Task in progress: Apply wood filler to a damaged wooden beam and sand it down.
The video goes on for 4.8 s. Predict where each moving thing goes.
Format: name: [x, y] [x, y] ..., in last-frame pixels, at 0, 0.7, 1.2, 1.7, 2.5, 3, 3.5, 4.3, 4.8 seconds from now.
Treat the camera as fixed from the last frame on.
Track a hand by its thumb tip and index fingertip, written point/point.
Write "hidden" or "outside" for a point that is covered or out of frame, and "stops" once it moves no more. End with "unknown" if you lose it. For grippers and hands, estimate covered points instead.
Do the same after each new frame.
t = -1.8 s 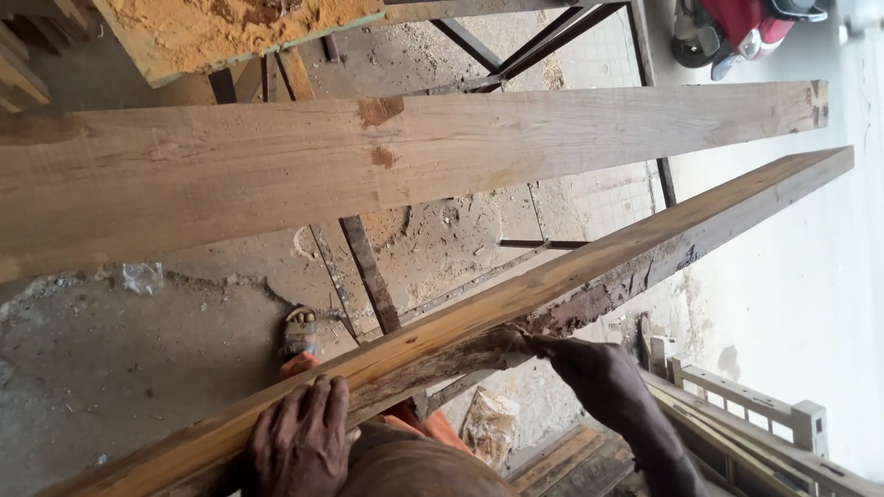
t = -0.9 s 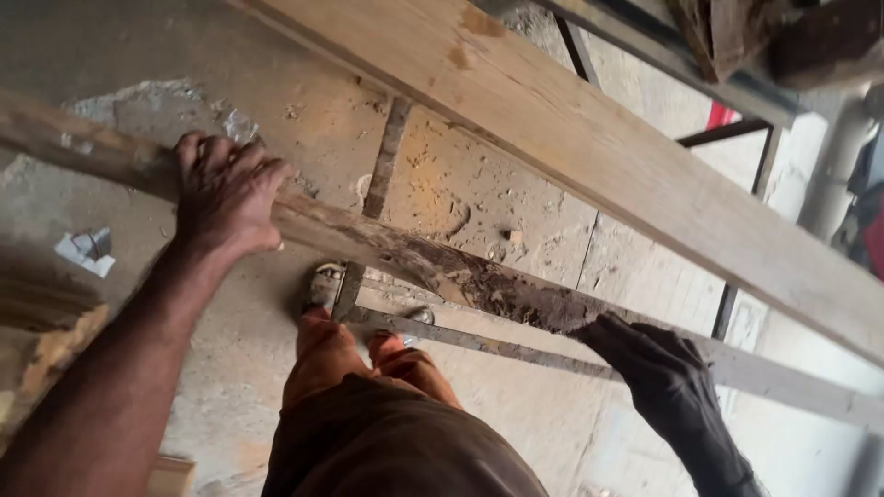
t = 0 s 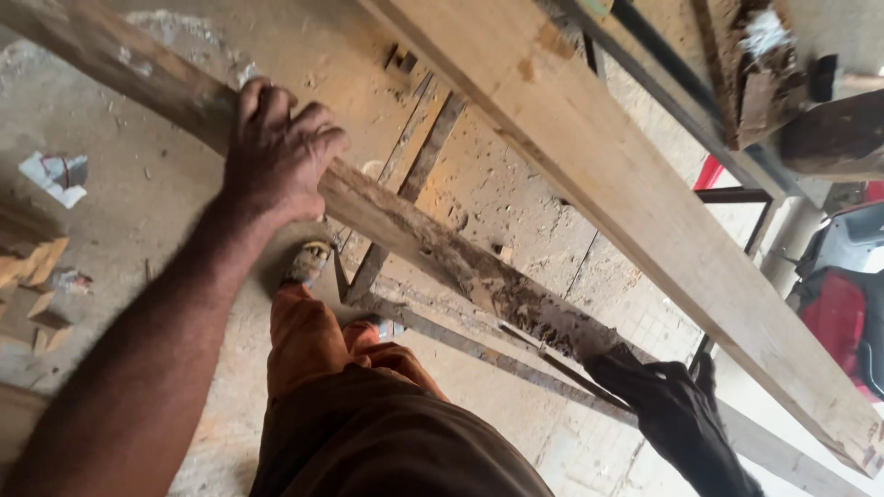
flat metal putty scraper: [608, 362] [540, 324] [535, 352] [569, 377] [561, 338] [542, 371] [582, 305] [547, 281] [565, 340]
left hand: [304, 199]/[333, 143] [309, 195]/[337, 155] [319, 212]/[352, 152] [320, 224]/[342, 151] [316, 211]/[361, 157] [315, 175]/[347, 160] [316, 174]/[343, 168] [326, 208]/[360, 158] [316, 209]/[355, 158]
right hand: [646, 390]/[591, 357] [552, 338]/[548, 322] [530, 375]/[543, 349] [547, 381]/[576, 375] [545, 336]/[579, 329] [520, 369]/[559, 362] [563, 310]/[592, 308] [554, 318]/[545, 284] [551, 346]/[569, 342]

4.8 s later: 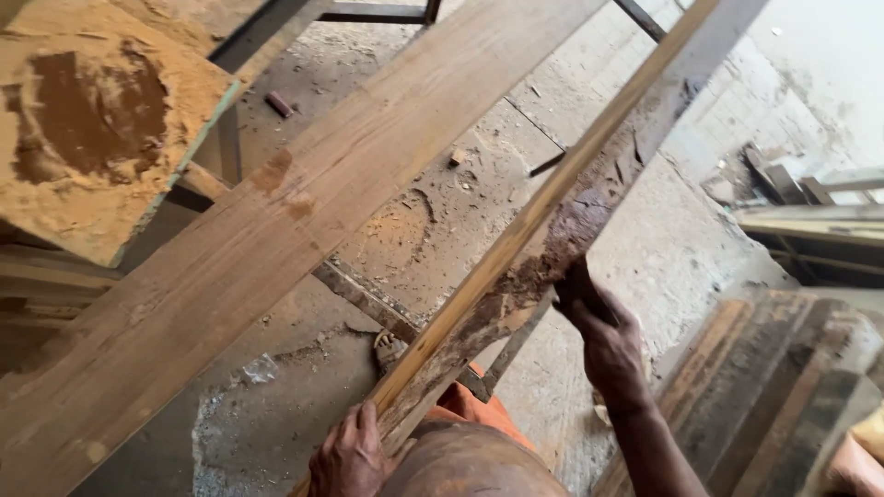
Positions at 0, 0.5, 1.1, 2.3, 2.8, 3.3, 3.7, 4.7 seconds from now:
flat metal putty scraper: [573, 280] [549, 314] [596, 272] [536, 326] [490, 256] [434, 170] [380, 87] outside
left hand: [406, 446]/[365, 396] [411, 443]/[369, 396] [413, 447]/[372, 395] [417, 437]/[370, 392] [448, 419]/[403, 391] [447, 418]/[400, 395] [376, 359]/[331, 320] [163, 271]/[149, 289]
right hand: [576, 303]/[575, 272] [531, 328]/[546, 293] [603, 292]/[591, 257] [550, 353]/[547, 324] unknown

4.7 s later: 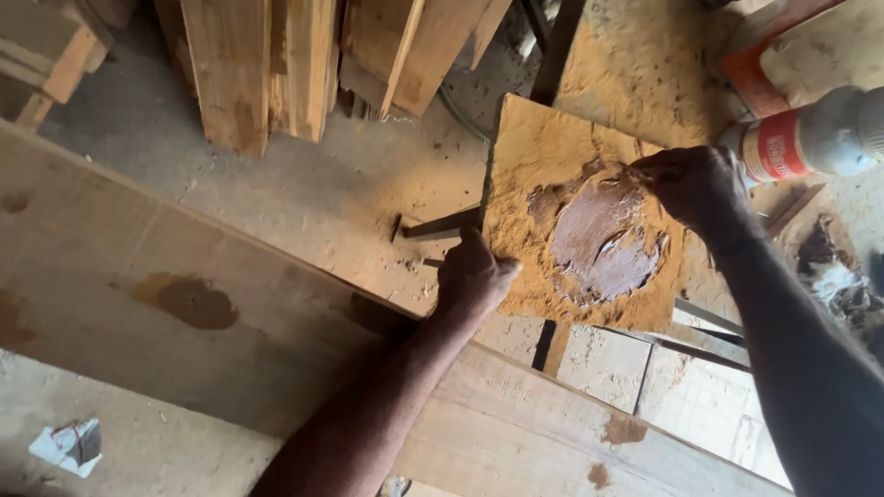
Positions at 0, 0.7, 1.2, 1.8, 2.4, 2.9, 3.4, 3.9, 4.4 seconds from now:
flat metal putty scraper: [644, 174] [621, 268] [569, 195] [602, 268] [599, 250] [624, 295] [649, 257] [611, 300] [631, 209]
left hand: [506, 259]/[476, 235] [511, 258]/[481, 238] [502, 259]/[473, 239] [492, 252]/[458, 222] [489, 246]/[462, 224] [502, 257]/[463, 228] [510, 249]/[472, 228] [514, 264]/[466, 231] [504, 265]/[475, 238]
right hand: [644, 181]/[634, 170] [627, 270]/[609, 261] [576, 186]/[560, 185] [608, 271]/[585, 261] [616, 251]/[600, 241] [626, 298]/[608, 284] [667, 257]/[654, 240] [629, 304]/[613, 289] [648, 211]/[631, 195]

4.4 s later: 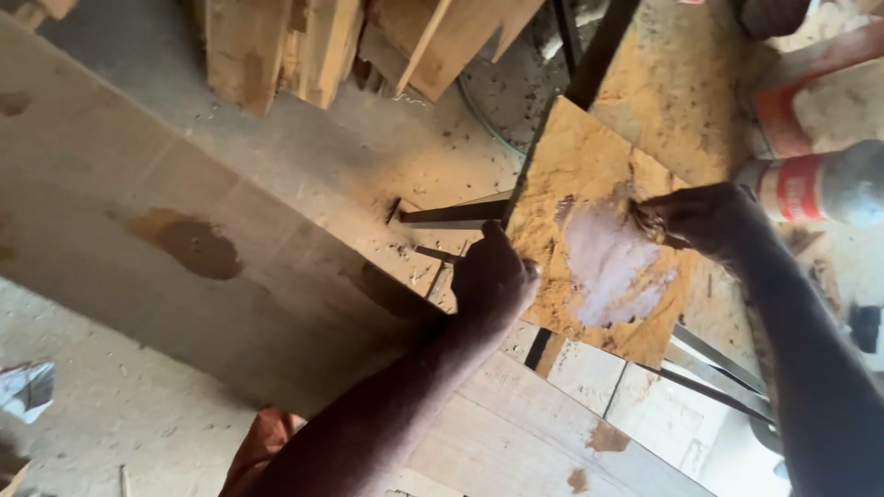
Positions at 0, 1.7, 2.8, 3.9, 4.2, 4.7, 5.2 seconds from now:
flat metal putty scraper: [649, 217] outside outside outside outside outside outside
right hand: [666, 220]/[651, 203] outside outside outside outside outside outside

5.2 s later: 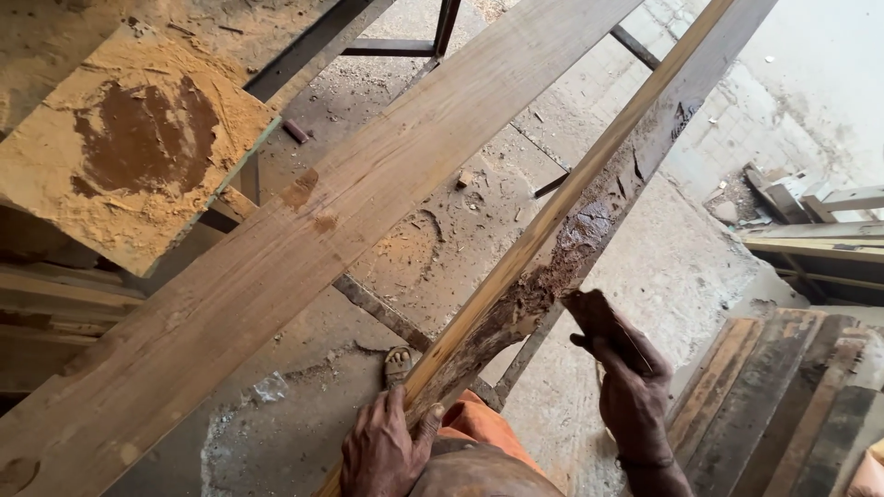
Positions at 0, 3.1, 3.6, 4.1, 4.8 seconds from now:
flat metal putty scraper: [590, 312] [590, 382] [581, 347] [534, 460] [496, 429]
right hand: [597, 339]/[598, 304] [626, 410]/[590, 365] [631, 354]/[594, 340] [583, 429]/[539, 445] [503, 402]/[498, 443]

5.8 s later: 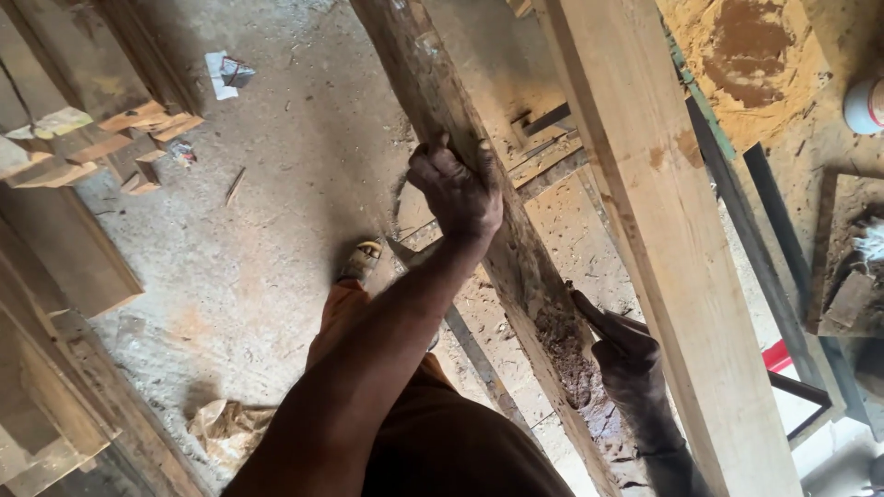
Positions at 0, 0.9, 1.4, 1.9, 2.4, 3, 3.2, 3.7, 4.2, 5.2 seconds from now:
flat metal putty scraper: [586, 308] [579, 312] [597, 329] [638, 400] [619, 457] [610, 341] [613, 354] [608, 341] [606, 386] [651, 344]
left hand: [486, 139]/[442, 127] [490, 135]/[445, 126] [489, 131]/[444, 118] [522, 141]/[472, 121] [580, 188]/[578, 154] [592, 191]/[582, 168] [598, 189]/[590, 169] [595, 189]/[582, 173] [592, 187]/[579, 170] [601, 182]/[582, 172]
right hand: [588, 330]/[585, 293] [600, 332]/[563, 324] [634, 357]/[572, 322] [649, 434]/[631, 394] [616, 466]/[625, 458] [607, 346]/[593, 325] [618, 360]/[618, 337] [618, 362]/[594, 339] [594, 405]/[598, 372] [647, 359]/[649, 340]

